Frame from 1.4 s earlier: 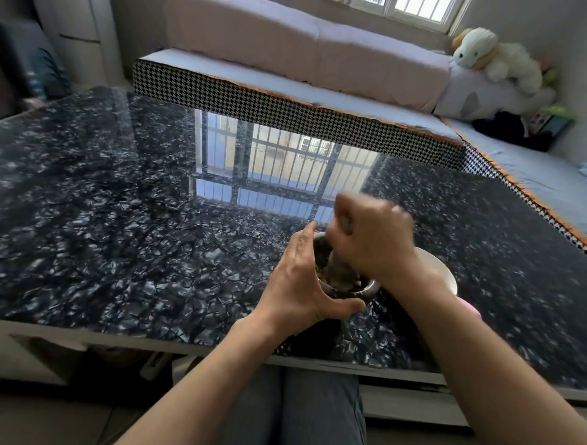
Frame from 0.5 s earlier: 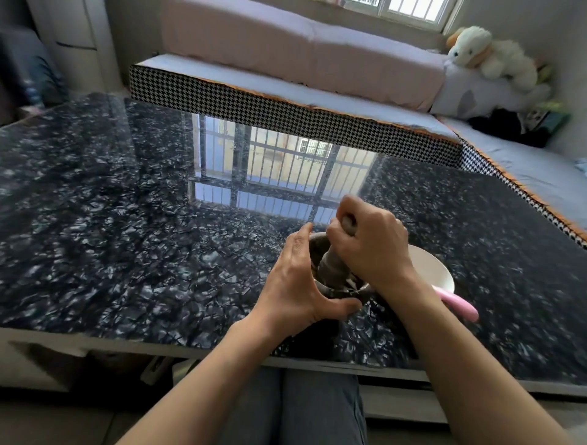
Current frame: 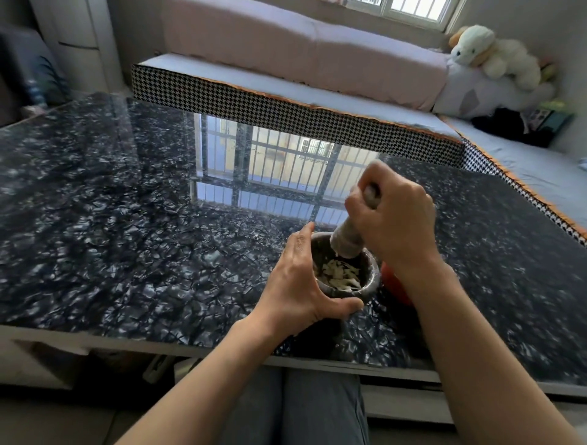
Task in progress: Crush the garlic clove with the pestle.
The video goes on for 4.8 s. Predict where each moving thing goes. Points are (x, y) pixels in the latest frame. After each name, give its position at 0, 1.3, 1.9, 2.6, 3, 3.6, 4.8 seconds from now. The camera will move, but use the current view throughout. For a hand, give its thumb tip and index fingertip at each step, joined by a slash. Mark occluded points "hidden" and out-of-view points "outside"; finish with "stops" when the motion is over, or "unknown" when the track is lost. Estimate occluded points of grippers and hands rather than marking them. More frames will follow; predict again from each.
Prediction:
gray stone pestle: (355, 226) (334, 253) (330, 249) (344, 253) (338, 259) (358, 248) (348, 267)
dark stone mortar: (344, 270) (339, 269) (338, 270) (334, 281) (334, 278) (346, 283) (345, 284)
left hand: (363, 304)/(313, 216) (359, 303)/(311, 216) (358, 304)/(313, 215) (358, 327)/(305, 224) (357, 325)/(304, 222) (367, 331)/(315, 227) (371, 332)/(319, 223)
right hand: (350, 189)/(358, 195) (327, 220)/(338, 225) (327, 210)/(336, 216) (337, 212)/(349, 221) (325, 217)/(337, 222) (351, 208)/(363, 215) (344, 226)/(353, 234)

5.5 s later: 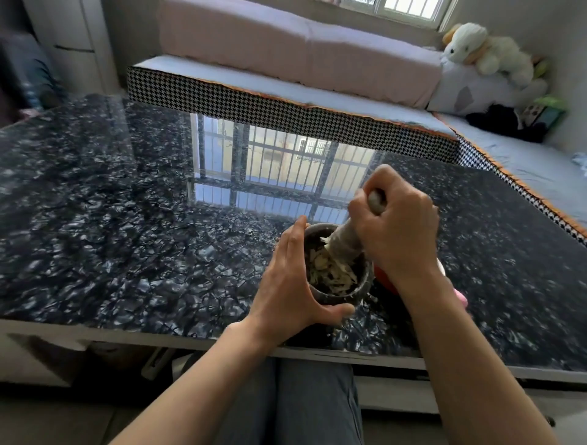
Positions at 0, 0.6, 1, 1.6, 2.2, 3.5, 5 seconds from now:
gray stone pestle: (354, 231) (323, 241) (332, 242) (324, 234) (337, 227) (321, 242) (323, 242)
dark stone mortar: (336, 267) (331, 255) stops
left hand: (356, 310)/(306, 212) (348, 286)/(304, 202) (348, 288)/(306, 202) (352, 289)/(307, 203) (350, 286)/(304, 201) stops
right hand: (354, 194)/(360, 201) (315, 216)/(324, 218) (324, 211)/(334, 215) (319, 198)/(327, 201) (331, 189)/(339, 194) (308, 213)/(320, 217) (309, 212)/(320, 216)

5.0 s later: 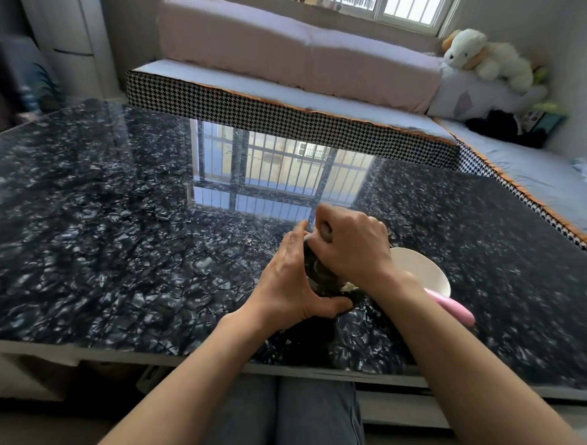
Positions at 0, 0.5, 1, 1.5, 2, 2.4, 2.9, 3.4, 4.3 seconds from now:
gray stone pestle: (325, 256) (344, 235) (321, 260) (337, 248) (336, 241) (326, 257) (330, 261) (357, 246) (353, 290)
dark stone mortar: (334, 271) (337, 269) (334, 270) (337, 270) (337, 269) (336, 277) (337, 275) (339, 284) (358, 304)
left hand: (351, 301)/(306, 214) (351, 303)/(307, 214) (355, 305)/(310, 215) (352, 304)/(307, 214) (356, 303)/(309, 215) (346, 307)/(327, 218) (353, 316)/(314, 211) (352, 337)/(312, 220) (374, 350)/(341, 232)
right hand: (310, 225)/(322, 229) (343, 197)/(351, 203) (309, 234)/(319, 236) (332, 208)/(341, 215) (329, 208)/(338, 213) (317, 222)/(327, 225) (310, 231)/(323, 233) (352, 210)/(358, 216) (340, 259)/(341, 259)

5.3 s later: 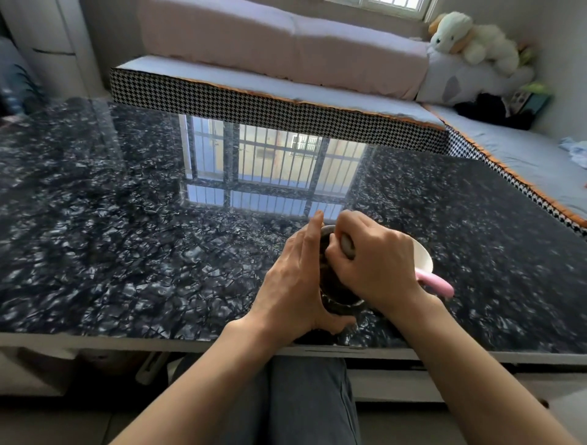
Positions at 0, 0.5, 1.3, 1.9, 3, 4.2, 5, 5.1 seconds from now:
gray stone pestle: (341, 267) (344, 248) (346, 231) (330, 255) (336, 255) (342, 228) (310, 262) (316, 257)
dark stone mortar: (344, 273) (338, 268) (328, 271) (328, 273) (334, 271) (326, 265) (315, 271) (318, 270)
left hand: (356, 319)/(318, 210) (353, 313)/(309, 208) (345, 321)/(304, 214) (345, 318)/(305, 215) (348, 319)/(313, 213) (345, 311)/(298, 209) (340, 312)/(291, 211) (340, 313)/(292, 212)
right hand: (332, 234)/(341, 237) (342, 210)/(350, 217) (349, 190)/(355, 199) (324, 222)/(334, 227) (332, 221)/(339, 225) (346, 193)/(348, 202) (303, 228)/(311, 232) (312, 224)/(320, 229)

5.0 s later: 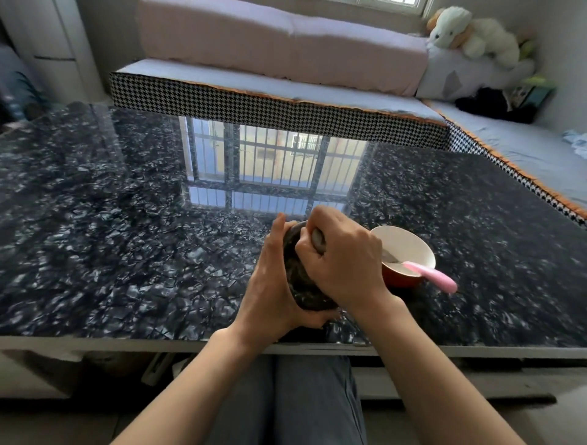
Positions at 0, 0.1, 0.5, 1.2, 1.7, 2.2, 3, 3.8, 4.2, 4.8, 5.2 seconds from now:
gray stone pestle: (312, 261) (318, 256) (335, 246) (349, 238) (328, 253) (327, 245) (344, 225) (333, 202) (319, 218) (328, 206) (331, 199)
dark stone mortar: (317, 270) (320, 269) (328, 267) (335, 267) (329, 267) (323, 263) (329, 258) (326, 238) (324, 238) stops
left hand: (343, 310)/(292, 210) (343, 311)/(293, 211) (348, 312)/(298, 209) (350, 314)/(311, 212) (351, 309)/(302, 210) (347, 305)/(291, 205) (351, 301)/(300, 201) (341, 273)/(298, 182) (336, 274)/(299, 181) stops
right hand: (304, 227)/(312, 231) (313, 222)/(322, 228) (333, 210)/(340, 217) (352, 198)/(357, 206) (332, 210)/(335, 221) (328, 209)/(335, 217) (349, 188)/(353, 199) (327, 169)/(332, 177) (313, 185)/(320, 189) (324, 173)/(330, 179) (325, 170)/(331, 176)

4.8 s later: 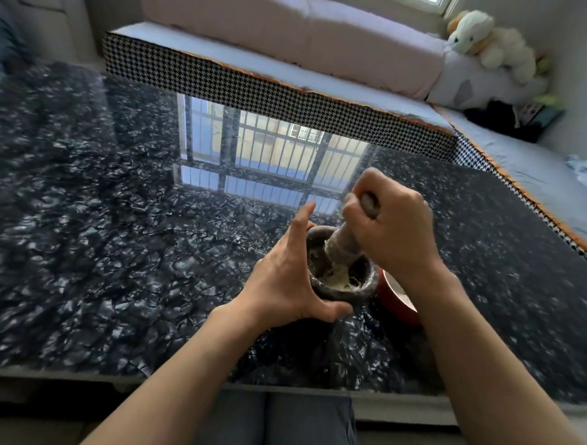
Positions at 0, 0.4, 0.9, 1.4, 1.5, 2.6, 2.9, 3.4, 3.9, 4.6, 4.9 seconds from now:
gray stone pestle: (351, 234) (356, 227) (334, 255) (344, 248) (349, 233) (354, 235) (356, 239) (323, 264) (343, 262) (334, 259) (324, 262)
dark stone mortar: (340, 267) (340, 265) (340, 267) (342, 267) (342, 266) (342, 270) (341, 271) (329, 274) (333, 280) stops
left hand: (353, 314)/(317, 198) (352, 310)/(315, 197) (353, 307)/(308, 199) (355, 307)/(311, 201) (356, 309)/(311, 201) (357, 316)/(314, 207) (352, 314)/(312, 206) (356, 322)/(305, 209) (361, 330)/(299, 214) (351, 321)/(307, 210) (357, 324)/(305, 210)
right hand: (350, 194)/(358, 202) (354, 191)/(361, 199) (315, 225)/(324, 226) (328, 206)/(337, 212) (336, 196)/(344, 202) (348, 195)/(355, 204) (358, 196)/(364, 206) (319, 226)/(325, 233) (347, 218)/(355, 226) (319, 219)/(331, 226) (306, 224)/(320, 230)

